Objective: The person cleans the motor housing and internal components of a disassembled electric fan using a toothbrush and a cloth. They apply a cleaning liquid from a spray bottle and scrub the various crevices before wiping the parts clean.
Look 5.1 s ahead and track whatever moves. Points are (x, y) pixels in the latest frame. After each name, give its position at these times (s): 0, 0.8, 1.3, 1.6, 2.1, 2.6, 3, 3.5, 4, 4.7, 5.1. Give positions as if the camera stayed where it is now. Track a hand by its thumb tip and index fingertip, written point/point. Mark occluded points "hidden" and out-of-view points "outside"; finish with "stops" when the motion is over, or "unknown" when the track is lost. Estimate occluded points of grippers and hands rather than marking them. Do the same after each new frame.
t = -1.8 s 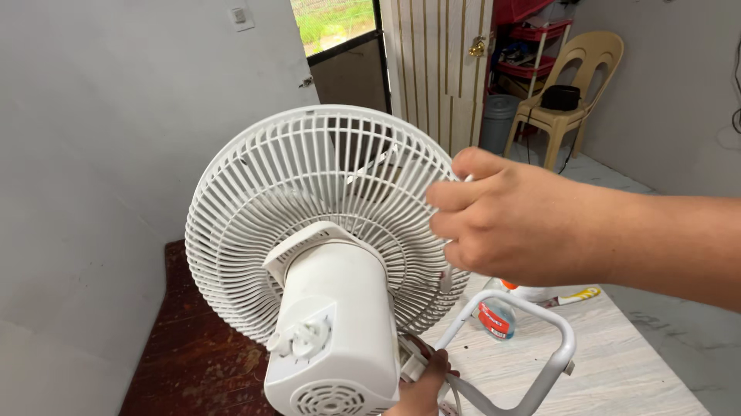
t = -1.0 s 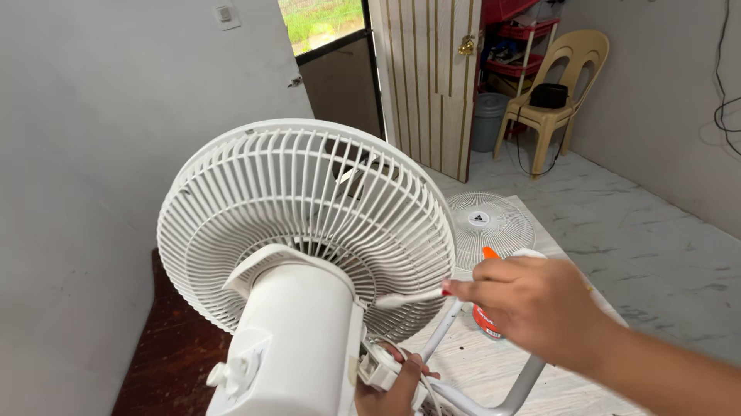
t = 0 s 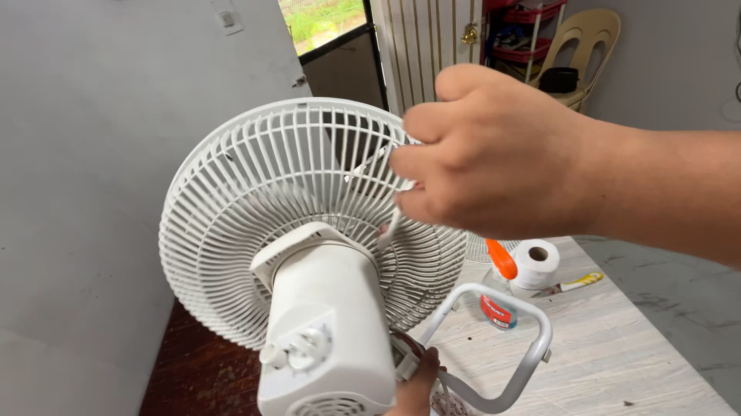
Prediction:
white electric fan: (324, 254) (366, 244) (381, 243) (387, 255) (403, 272) (406, 280) (409, 293) (411, 307) (339, 350) (338, 356) (336, 366)
white and red toothbrush: (401, 210) (506, 268) (519, 306) (511, 295) (497, 298) (485, 325) (463, 358) (442, 371) (502, 380) (500, 408) (500, 408)
spray bottle with orange trigger: (498, 295) (498, 295) (498, 295) (498, 295) (498, 295) (498, 295) (498, 295) (498, 295) (498, 295) (506, 293) (559, 385)
left hand: (430, 352)/(414, 340) (404, 350)/(391, 332) (400, 358)/(390, 343) (396, 373)/(388, 357) (385, 397)/(374, 379) (388, 396)/(366, 354) (386, 399)/(379, 370) (389, 408)/(390, 386) outside outside outside
right hand: (445, 192)/(456, 191) (487, 210)/(459, 228) (490, 250)/(469, 264) (506, 248)/(487, 257) (523, 245)/(511, 253) (493, 244)/(475, 253) (503, 286)/(478, 295) (480, 319)/(477, 317) (526, 380)/(521, 374) (494, 254)/(493, 236) (495, 353)/(476, 335)

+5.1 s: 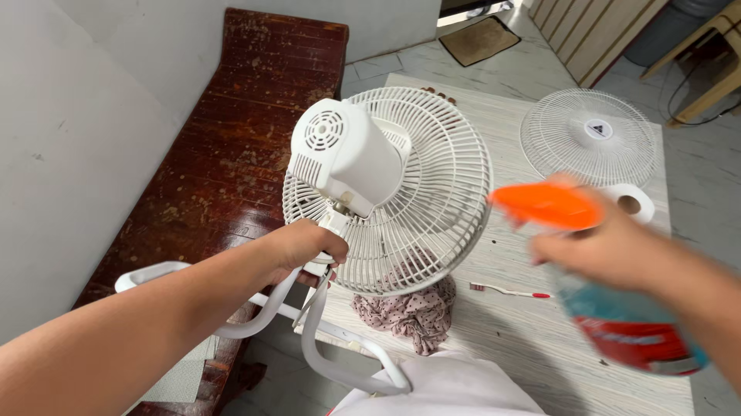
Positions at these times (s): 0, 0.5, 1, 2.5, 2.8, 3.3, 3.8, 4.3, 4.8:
white electric fan: (373, 185) (384, 180) (384, 179) (369, 178) (367, 179) (361, 186) (379, 184) (408, 181) (432, 174)
white and red toothbrush: (511, 291) (511, 291) (511, 291) (495, 295) (503, 294) (460, 259) (570, 219) (502, 201) (516, 237)
spray bottle with orange trigger: (602, 295) (599, 329) (657, 345) (578, 216) stops
left hand: (344, 256)/(341, 258) (353, 254)/(349, 257) (355, 254)/(350, 257) (338, 260)/(337, 261) (336, 260)/(334, 265) (343, 245)/(337, 253) (352, 245)/(349, 251) (379, 246)/(373, 249) (392, 251)/(378, 247)
right hand: (535, 246)/(524, 223) (516, 284)/(521, 265) (562, 319)/(549, 299) (504, 304)/(506, 287) (516, 300)/(511, 295) (481, 254)/(458, 256) (563, 227)/(564, 221) (515, 205)/(500, 212) (550, 203)/(528, 196)

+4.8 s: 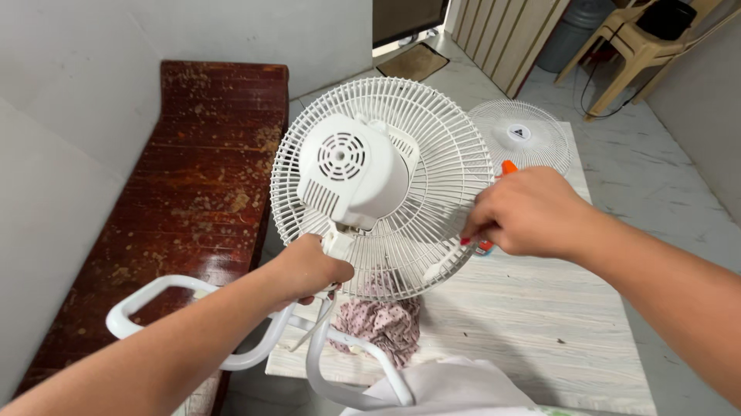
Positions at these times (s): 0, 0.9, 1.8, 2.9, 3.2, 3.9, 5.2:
white electric fan: (376, 196) (372, 190) (369, 185) (385, 191) (386, 190) (370, 189) (353, 160)
white and red toothbrush: (461, 244) (463, 190) (505, 177) (478, 192) (445, 229) (473, 223) (513, 115)
left hand: (348, 274)/(335, 272) (347, 276)/(340, 276) (341, 273)/(336, 271) (355, 279)/(349, 273) (354, 276)/(348, 268) (344, 271)/(337, 274) (407, 237)/(409, 226)
right hand: (483, 209)/(465, 205) (476, 212)/(451, 202) (538, 191)/(511, 189) (505, 169)/(491, 158) (473, 222)/(454, 219) (501, 219)/(487, 216) (467, 144)/(482, 153)

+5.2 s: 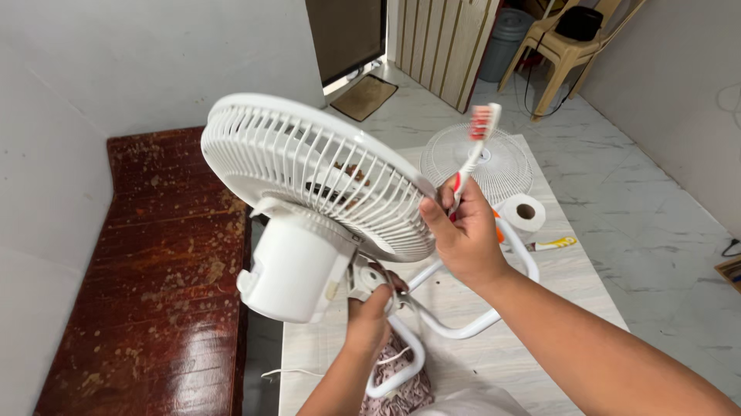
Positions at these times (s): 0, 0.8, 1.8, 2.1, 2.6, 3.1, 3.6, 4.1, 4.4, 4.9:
white electric fan: (318, 229) (421, 375) (465, 357) (473, 366) (467, 370) (472, 385) (478, 396) stops
white and red toothbrush: (468, 168) (446, 244) (508, 378) (523, 343) (492, 358) (515, 364) (537, 336) (548, 347) (520, 368) (527, 390)
left hand: (389, 290)/(388, 277) (367, 377)/(356, 346) (430, 367)/(410, 393) (436, 365)/(415, 392) (433, 376)/(424, 401) (440, 398)/outside (441, 410)/outside (439, 411)/outside (439, 406)/outside (439, 408)/outside
right hand: (430, 204)/(446, 207) (428, 323)/(471, 295) (537, 405)/(514, 370) (538, 348)/(531, 335) (514, 383)/(503, 373) (531, 361)/(531, 357) (542, 328)/(539, 324) (561, 341)/(578, 349) (539, 373)/(541, 373) (541, 402)/(537, 391)

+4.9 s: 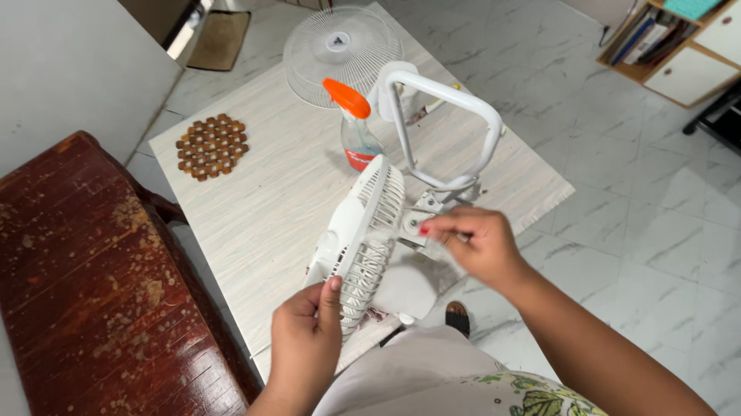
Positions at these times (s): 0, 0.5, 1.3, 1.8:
white electric fan: (373, 252) (378, 259) (383, 269) (386, 270)
white and red toothbrush: (417, 231) (416, 222) (442, 205) hidden
left hand: (338, 281)/(349, 303) (336, 291)/(343, 308) (346, 306)/(346, 321) (399, 323)/(378, 340)
right hand: (430, 235)/(425, 227) (430, 226)/(427, 222) (452, 218)/(446, 200) (453, 270)/(451, 265)

